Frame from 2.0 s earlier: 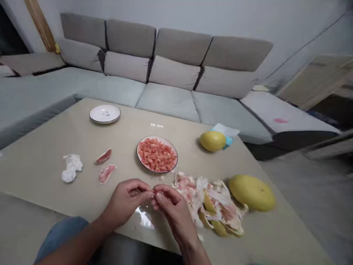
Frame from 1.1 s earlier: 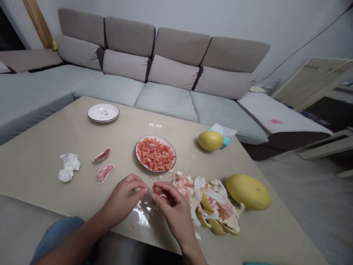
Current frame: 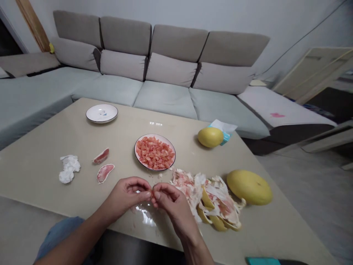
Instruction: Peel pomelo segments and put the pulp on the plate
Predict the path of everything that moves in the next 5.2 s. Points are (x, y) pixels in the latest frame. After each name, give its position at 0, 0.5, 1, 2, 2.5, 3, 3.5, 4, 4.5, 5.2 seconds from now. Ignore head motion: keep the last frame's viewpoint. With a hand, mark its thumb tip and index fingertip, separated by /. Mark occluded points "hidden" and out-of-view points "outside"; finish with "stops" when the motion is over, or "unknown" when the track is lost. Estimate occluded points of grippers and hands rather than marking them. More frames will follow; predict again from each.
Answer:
small piece of pink pomelo pulp: (152, 194) (150, 193) (150, 189) (155, 184) (158, 182) (157, 185) (158, 189) (157, 191) (156, 190) hidden
left hand: (151, 194)/(151, 190) (150, 189)/(149, 186) (147, 184)/(150, 183) (154, 160)/(152, 153) (159, 190)/(157, 183) (153, 188)/(156, 181) (149, 190)/(163, 189) (158, 191)/(157, 186) (155, 188)/(157, 189) (146, 174)/(148, 173)
right hand: (154, 192)/(154, 192) (152, 191)/(151, 186) (159, 189)/(156, 184) (169, 181)/(168, 174) (157, 194)/(161, 174) (162, 191)/(158, 182) (161, 192)/(155, 191) (161, 192)/(156, 196) (164, 190)/(161, 195) (165, 186)/(159, 186)

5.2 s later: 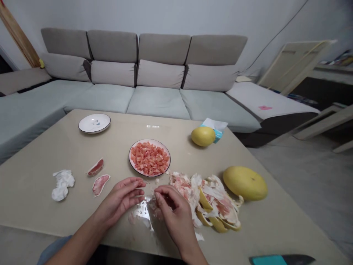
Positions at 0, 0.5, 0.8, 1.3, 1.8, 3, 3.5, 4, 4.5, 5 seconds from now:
pink pomelo segment with white membrane: (100, 185) (100, 185) (100, 185) (100, 185) (100, 185) (104, 180) (139, 194) (135, 193) (137, 200) (133, 206)
left hand: (140, 183)/(141, 181) (133, 178)/(136, 179) (141, 184)/(143, 184) (138, 181)/(141, 180) (134, 172)/(134, 172) (106, 183)/(104, 183) (140, 199)/(145, 188) (142, 196)/(145, 187) (146, 205)/(147, 200) (143, 221)/(141, 205)
right hand: (159, 193)/(153, 194) (157, 197)/(151, 190) (148, 197)/(143, 192) (151, 196)/(149, 196) (158, 194)/(155, 189) (152, 195)/(149, 200) (149, 195)/(144, 187) (148, 199)/(141, 202) (152, 202)/(146, 206) (165, 196)/(159, 199)

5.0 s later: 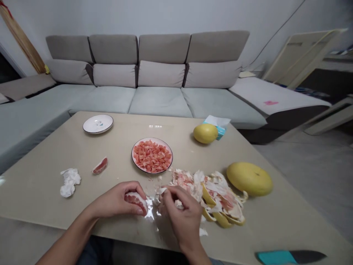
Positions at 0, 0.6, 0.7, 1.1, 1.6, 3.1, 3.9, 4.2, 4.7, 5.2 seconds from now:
pink pomelo segment with white membrane: (136, 200) (139, 194) (138, 193) (138, 192) (143, 189) (144, 191) (145, 199) (143, 202) (139, 194) (139, 190)
left hand: (146, 213)/(144, 199) (144, 203)/(143, 185) (144, 203)/(142, 188) (146, 202)/(149, 184) (149, 194)/(152, 190) (148, 194)/(150, 180) (152, 195)/(151, 200) (151, 195)/(148, 201) (143, 189)/(147, 182) (145, 198)/(145, 186)
right hand: (167, 190)/(161, 194) (161, 194)/(156, 196) (160, 195)/(160, 204) (151, 196)/(148, 189) (154, 193)/(151, 183) (150, 201)/(147, 206) (149, 205)/(150, 214) (164, 196)/(163, 202) (159, 196)/(156, 204) (153, 202)/(148, 201)

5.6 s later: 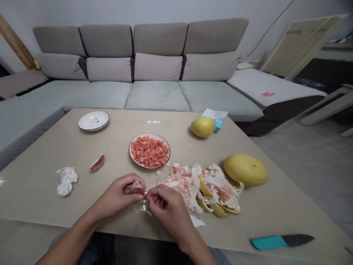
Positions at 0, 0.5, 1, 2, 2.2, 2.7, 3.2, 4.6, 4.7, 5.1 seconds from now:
pink pomelo segment with white membrane: (136, 190) (135, 190) (136, 187) (136, 182) (129, 175) (123, 171) (126, 172) (141, 183) (142, 184) (144, 188)
left hand: (145, 197)/(144, 190) (144, 191)/(141, 191) (143, 193)/(137, 190) (135, 177)/(140, 175) (130, 170)/(131, 169) (122, 164)/(128, 160) (122, 165)/(132, 161) (141, 176)/(145, 175) (142, 178)/(147, 176) (143, 181)/(150, 173)
right hand: (150, 197)/(146, 200) (158, 193)/(154, 196) (161, 183)/(162, 189) (152, 193)/(153, 202) (150, 194)/(152, 201) (159, 184)/(157, 188) (160, 192)/(157, 193) (147, 196)/(141, 196) (149, 196)/(143, 197) (161, 184)/(154, 180)

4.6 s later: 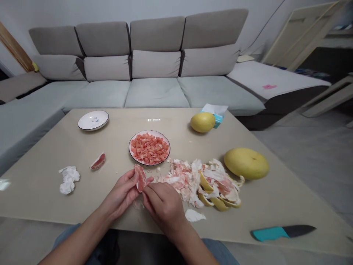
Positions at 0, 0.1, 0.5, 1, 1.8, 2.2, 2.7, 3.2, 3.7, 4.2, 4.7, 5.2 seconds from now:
pink pomelo segment with white membrane: (141, 179) (141, 180) (144, 184) (143, 181) (146, 185) (144, 183) (147, 186) (144, 184) (145, 184) (147, 185) (147, 190) (146, 187)
left hand: (141, 173)/(145, 171) (142, 175)/(146, 173) (142, 177)/(149, 169) (145, 183)/(147, 172) (146, 185)/(150, 174) (144, 181)/(148, 170) (148, 186)/(150, 169) (150, 189)/(151, 172) (151, 189)/(151, 172) (152, 192)/(153, 176) (151, 191)/(156, 191) (153, 193)/(154, 191)
right hand: (147, 192)/(141, 192) (149, 191)/(143, 193) (160, 179)/(154, 176) (155, 185)/(150, 181) (162, 184)/(158, 188) (162, 186)/(156, 187) (158, 182)/(152, 179) (153, 186)/(148, 187) (153, 188)/(150, 188) (154, 190)/(152, 192) (168, 183)/(167, 184) (155, 184)/(152, 182)

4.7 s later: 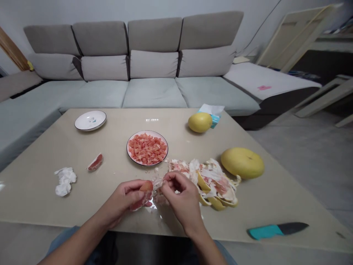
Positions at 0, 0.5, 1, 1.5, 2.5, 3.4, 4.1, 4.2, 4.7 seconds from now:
left hand: (149, 192)/(153, 192) (150, 193)/(151, 192) (146, 192)/(146, 190) (147, 192)/(148, 189) (147, 191)/(147, 191) (150, 200)/(150, 202) (145, 197)/(146, 185) (142, 184)/(146, 176) (148, 198)/(152, 192)
right hand: (165, 183)/(164, 184) (152, 185)/(149, 183) (163, 183)/(155, 183) (166, 188)/(159, 195) (157, 185)/(154, 180) (160, 192)/(157, 194) (157, 193)/(155, 198) (158, 193)/(154, 197) (161, 191)/(158, 195)

